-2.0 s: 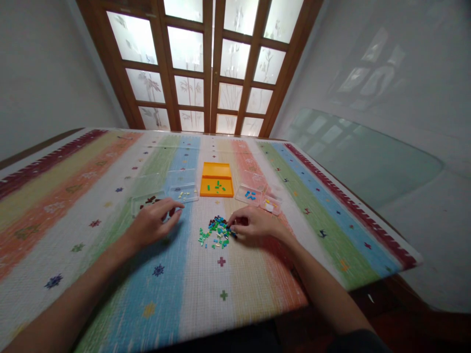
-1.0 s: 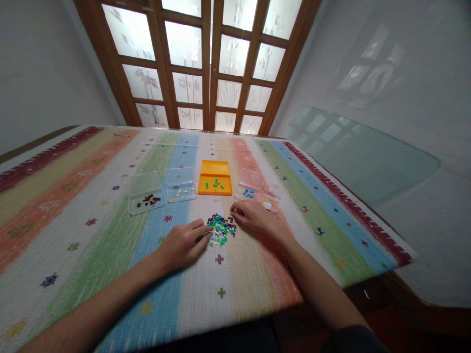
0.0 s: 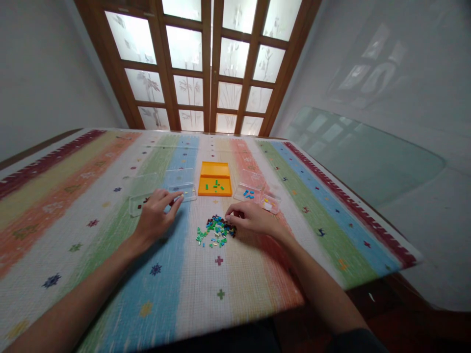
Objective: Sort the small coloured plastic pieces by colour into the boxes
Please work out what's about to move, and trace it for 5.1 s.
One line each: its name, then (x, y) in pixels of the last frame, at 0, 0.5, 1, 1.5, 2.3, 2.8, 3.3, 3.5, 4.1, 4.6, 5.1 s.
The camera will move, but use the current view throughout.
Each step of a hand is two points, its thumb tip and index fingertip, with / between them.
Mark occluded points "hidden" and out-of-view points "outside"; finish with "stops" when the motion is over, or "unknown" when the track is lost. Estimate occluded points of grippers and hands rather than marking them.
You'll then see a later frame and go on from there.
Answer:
small white plastic piece: hidden hidden hidden hidden (207, 217) (173, 192) hidden hidden hidden hidden hidden
small white plastic piece: hidden hidden hidden hidden hidden hidden hidden hidden hidden (216, 223) (181, 194)
left hand: (182, 199)/(185, 197) (172, 192)/(177, 190) (202, 225)/(210, 222) (213, 236)/(220, 234) (204, 219)/(206, 219) (172, 194)/(174, 193) (189, 212)/(197, 209) (207, 233)/(213, 232) (213, 238)/(219, 235) (207, 230)/(219, 226) (181, 195)/(181, 196)
right hand: (227, 220)/(226, 222) (235, 234)/(230, 234) (238, 233)/(233, 234) (233, 229)/(230, 231) (217, 219)/(213, 221) (227, 221)/(224, 224) (236, 232)/(229, 234) (237, 232)/(230, 235) (231, 231)/(228, 234) (217, 228)/(212, 229) (224, 217)/(220, 217)

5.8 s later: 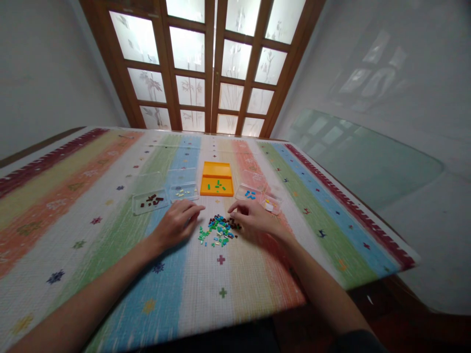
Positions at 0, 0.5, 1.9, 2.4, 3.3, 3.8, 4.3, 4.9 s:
small green plastic piece: hidden (223, 223) (221, 186) hidden hidden hidden hidden hidden
small green plastic piece: hidden hidden hidden hidden (208, 215) (214, 187) hidden hidden
left hand: (197, 215)/(204, 211) (198, 229)/(204, 230) (200, 233)/(204, 234) (198, 229)/(201, 232) (199, 231)/(200, 232) (200, 232)/(200, 233) (198, 223)/(200, 222) (203, 228)/(204, 226)
right hand: (233, 215)/(229, 216) (227, 225)/(223, 227) (224, 187)/(221, 186) (215, 220)/(211, 220) (212, 216)/(208, 217) (215, 189)/(212, 189) (212, 192)/(210, 194) (205, 224)/(206, 226)

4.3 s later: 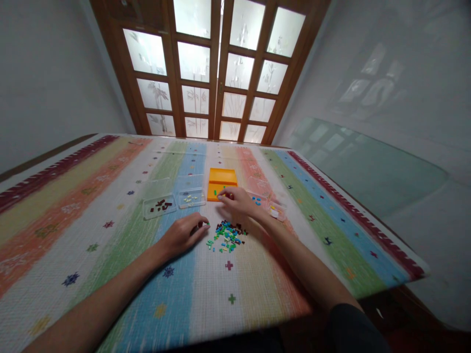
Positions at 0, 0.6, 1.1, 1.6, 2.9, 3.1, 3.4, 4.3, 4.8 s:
small green plastic piece: (208, 225) (213, 226) (231, 195) (230, 193) hidden hidden hidden hidden hidden
small blue plastic piece: hidden hidden hidden hidden (227, 224) (228, 220) (246, 204) hidden hidden
left hand: (206, 228)/(207, 227) (211, 233)/(212, 231) (201, 221)/(206, 214) (201, 222)/(208, 215) (214, 238)/(214, 239) stops
right hand: (219, 198)/(217, 199) (213, 229)/(213, 231) (232, 196)/(230, 198) (233, 191)/(231, 192) (232, 226)/(226, 227) (233, 221)/(229, 224) (247, 206)/(244, 208) (237, 215)/(233, 216) (226, 227)/(222, 227)

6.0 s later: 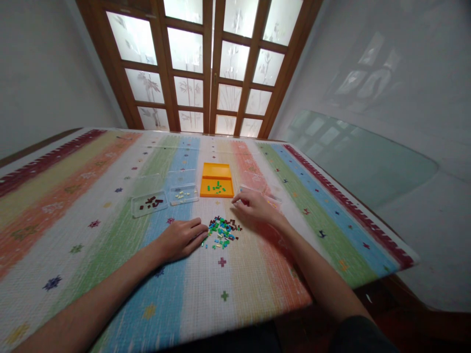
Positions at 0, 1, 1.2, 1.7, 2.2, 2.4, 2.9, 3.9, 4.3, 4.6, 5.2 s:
small blue plastic piece: hidden (221, 220) (223, 216) (247, 193) (246, 193) hidden hidden hidden hidden hidden hidden
small yellow plastic piece: hidden hidden hidden hidden hidden hidden (217, 247) (270, 198) (270, 197) hidden hidden
right hand: (237, 204)/(233, 206) (224, 222)/(222, 223) (226, 217)/(225, 220) (248, 194)/(248, 197) (247, 195)/(245, 196) (237, 212)/(235, 214) (220, 250)/(220, 249) (272, 200)/(273, 205) (271, 198)/(269, 203) (237, 217)/(233, 219) (213, 236)/(207, 236)

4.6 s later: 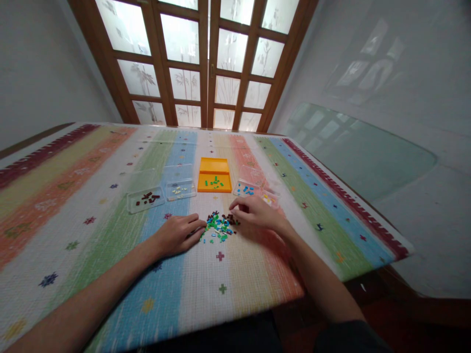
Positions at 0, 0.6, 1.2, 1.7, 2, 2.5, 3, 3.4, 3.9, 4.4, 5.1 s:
small yellow plastic piece: hidden hidden (205, 224) (224, 204) (266, 186) (271, 191) (267, 193) hidden hidden hidden hidden
left hand: (203, 230)/(206, 230) (201, 228)/(201, 232) (201, 228)/(202, 231) (200, 227)/(204, 228) (200, 227)/(205, 227) (199, 227)/(204, 228) (201, 227)/(204, 229) (200, 228)/(205, 228) (195, 236)/(202, 232) (200, 232)/(201, 233) (208, 220)/(208, 219)
right hand: (235, 212)/(231, 214) (211, 231)/(205, 230) (208, 230)/(210, 228) (225, 208)/(226, 209) (264, 186)/(268, 191) (269, 191)/(272, 196) (267, 194)/(267, 199) (263, 189)/(262, 193) (230, 214)/(229, 212) (228, 220)/(223, 219) (229, 216)/(225, 216)

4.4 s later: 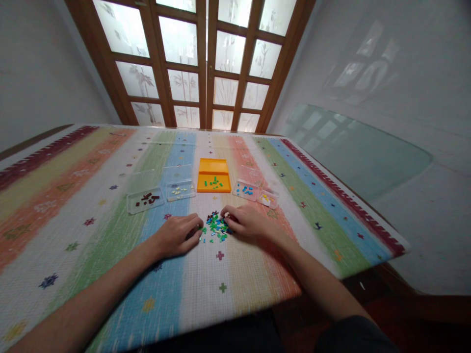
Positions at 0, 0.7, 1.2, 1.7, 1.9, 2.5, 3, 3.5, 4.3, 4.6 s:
small dark brown plastic piece: hidden (208, 217) (207, 220) (167, 195) (153, 192) (153, 192) hidden hidden hidden hidden
small dark brown plastic piece: hidden hidden hidden hidden hidden hidden hidden (209, 219) (177, 201) (156, 193)
left hand: (200, 232)/(201, 233) (207, 221)/(208, 219) (204, 225)/(206, 225) (167, 197)/(165, 197) (154, 194)/(151, 193) (153, 194)/(153, 193) (148, 193)/(155, 191) (204, 226)/(210, 221) (176, 204)/(176, 203) (156, 194)/(155, 195)
right hand: (228, 220)/(222, 219) (229, 216)/(224, 216) (229, 216)/(225, 216) (232, 215)/(228, 217) (233, 214)/(230, 217) (233, 213)/(229, 209) (233, 213)/(230, 212) (231, 212)/(228, 206) (233, 214)/(229, 212) (234, 213)/(228, 211)

